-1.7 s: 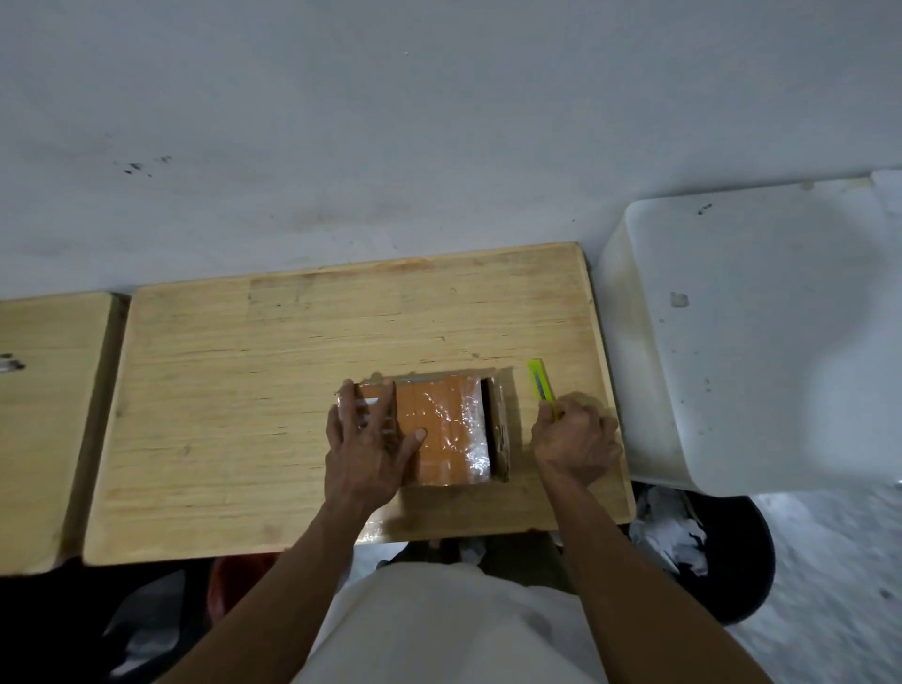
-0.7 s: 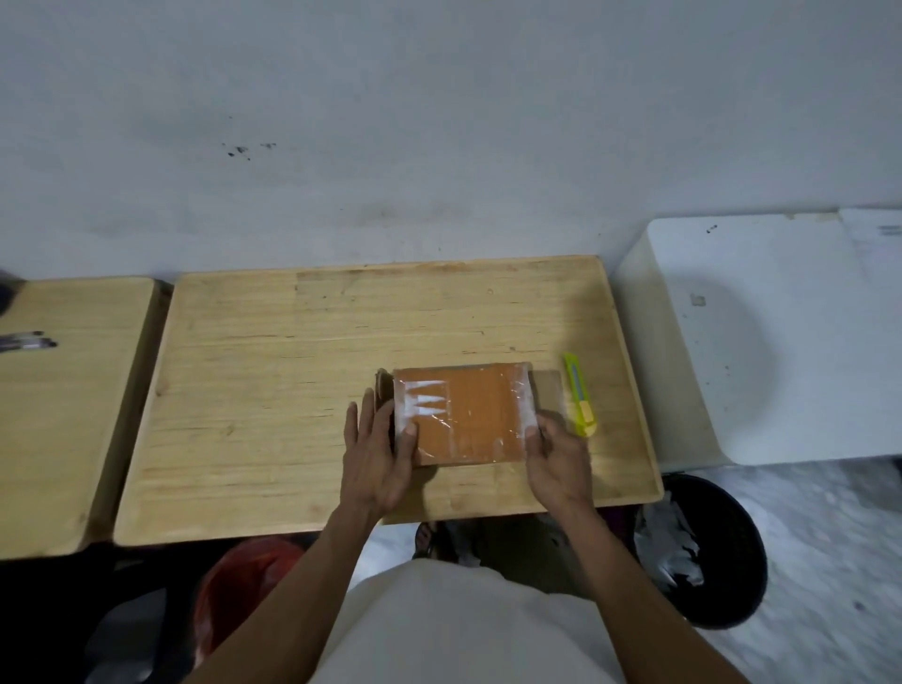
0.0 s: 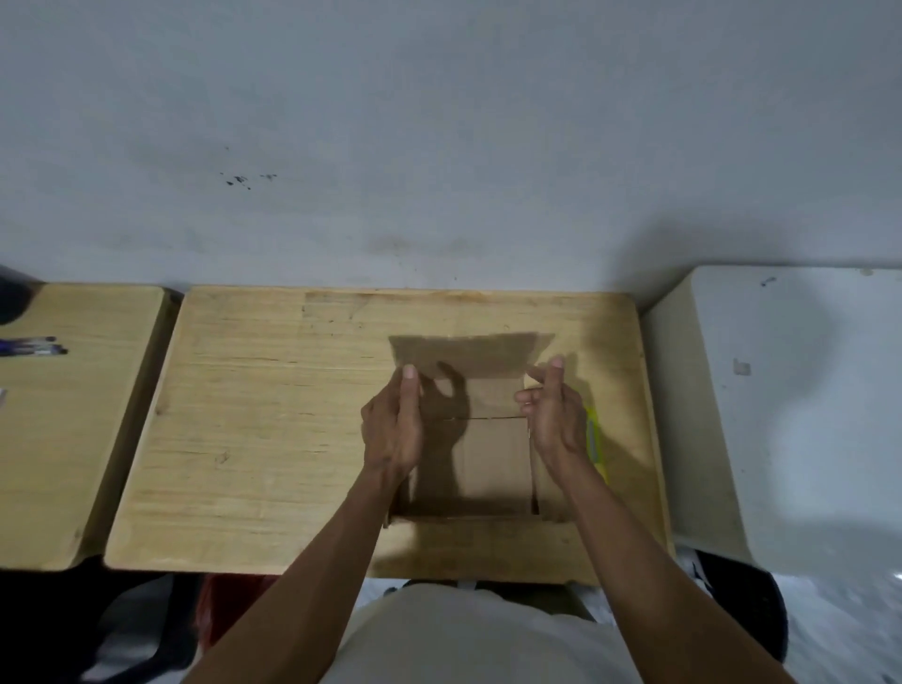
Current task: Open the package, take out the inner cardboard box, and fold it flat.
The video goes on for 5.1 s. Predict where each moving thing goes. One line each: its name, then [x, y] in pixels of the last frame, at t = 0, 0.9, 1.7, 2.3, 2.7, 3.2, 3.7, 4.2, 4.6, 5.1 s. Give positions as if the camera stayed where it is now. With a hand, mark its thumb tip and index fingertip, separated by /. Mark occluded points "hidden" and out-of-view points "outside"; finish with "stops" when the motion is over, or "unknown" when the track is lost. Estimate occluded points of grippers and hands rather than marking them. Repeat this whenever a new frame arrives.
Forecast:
brown taped cardboard box: [472, 430] [459, 438] [452, 438] [449, 438] [446, 438] [448, 431] [449, 429] [447, 432] [450, 415] [454, 415]
left hand: [405, 366]/[433, 387] [440, 503]/[392, 445] [420, 496]/[382, 448] [364, 458]/[326, 442] [387, 451]/[389, 443] [422, 489]/[406, 446] [424, 489]/[417, 452] [421, 478]/[420, 437] [391, 396]/[389, 374] [414, 395]/[396, 369]
right hand: [562, 354]/[520, 389] [473, 520]/[497, 471] [482, 507]/[514, 466] [537, 474]/[566, 452] [509, 462]/[511, 433] [456, 498]/[477, 457] [452, 500]/[474, 457] [460, 481]/[473, 447] [503, 402]/[507, 383] [494, 394]/[516, 372]

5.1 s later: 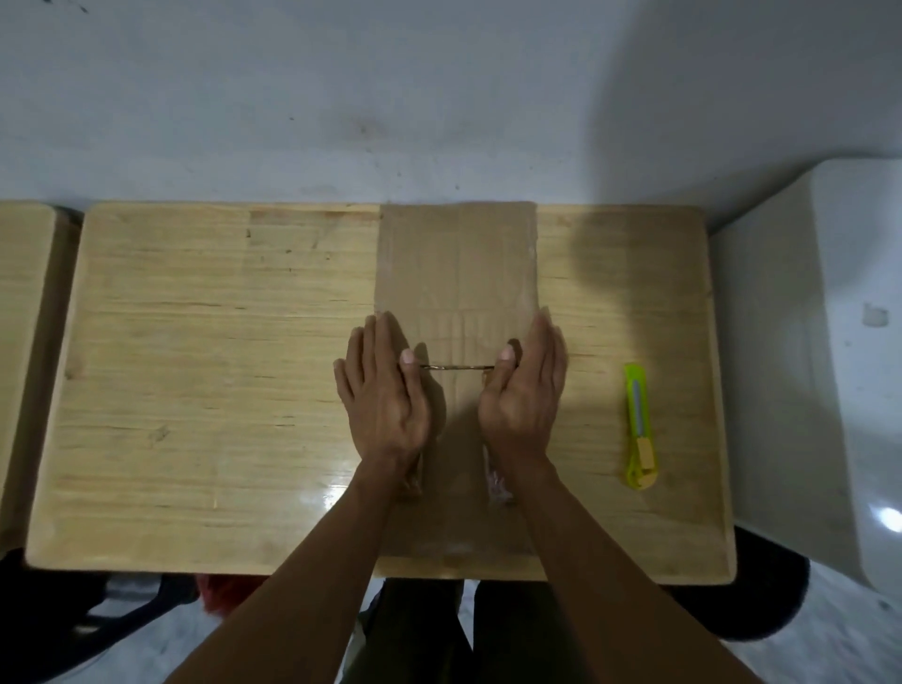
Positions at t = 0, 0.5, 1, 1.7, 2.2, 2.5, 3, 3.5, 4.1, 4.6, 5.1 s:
brown taped cardboard box: [458, 378] [455, 377] [456, 380] [451, 447] [452, 485] [456, 478] [459, 472] [456, 452] [454, 427] [455, 429] [450, 442]
left hand: [402, 354]/[377, 317] [391, 347]/[373, 313] [366, 327]/[361, 302] [299, 326]/[391, 357] [397, 361]/[432, 388] [429, 401]/[431, 372] [441, 433]/[423, 378] [435, 424]/[417, 371] [436, 411]/[412, 360] [438, 408]/[417, 361] [425, 416]/[397, 370]
right hand: [512, 350]/[542, 320] [515, 346]/[538, 314] [513, 357]/[525, 312] [585, 363]/[547, 333] [516, 380]/[506, 349] [473, 428]/[502, 373] [477, 438]/[500, 377] [479, 427]/[504, 372] [473, 412]/[505, 361] [472, 407]/[502, 357] [473, 407]/[519, 369]

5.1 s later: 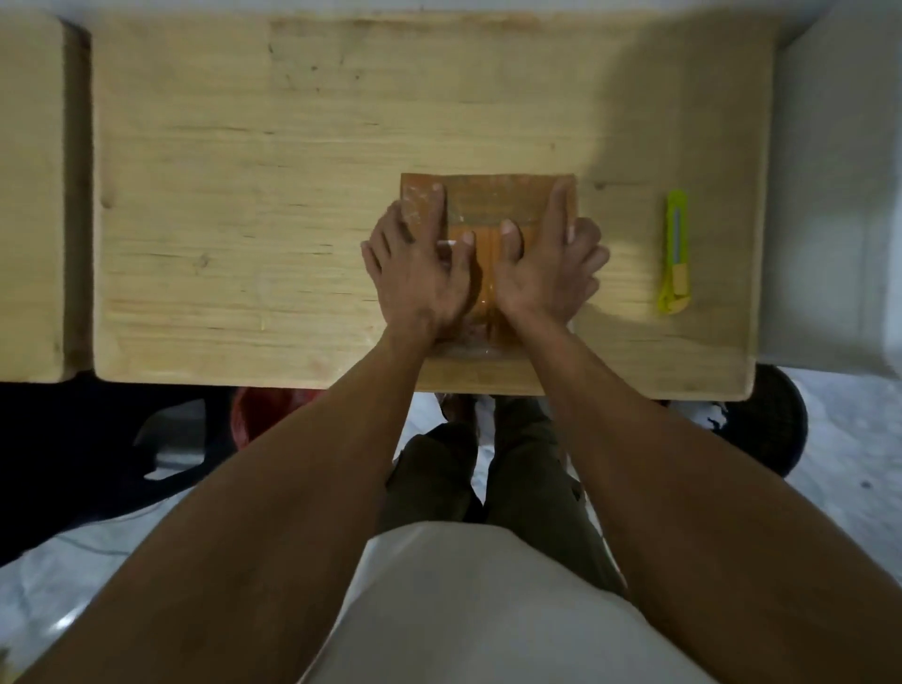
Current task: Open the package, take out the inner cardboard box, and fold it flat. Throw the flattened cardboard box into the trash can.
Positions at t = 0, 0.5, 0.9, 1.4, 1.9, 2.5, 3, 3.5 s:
brown taped cardboard box: [486, 262] [488, 308] [695, 401] outside [863, 599] [856, 515] [865, 480] outside
left hand: [463, 232]/[434, 189] [457, 230]/[438, 192] [705, 311]/[714, 231] [829, 653]/[842, 581] outside [883, 479]/[889, 448] [872, 457]/[877, 415] outside
right hand: [511, 227]/[559, 190] [545, 240]/[598, 196] [852, 366]/outside outside outside outside [901, 511]/outside outside

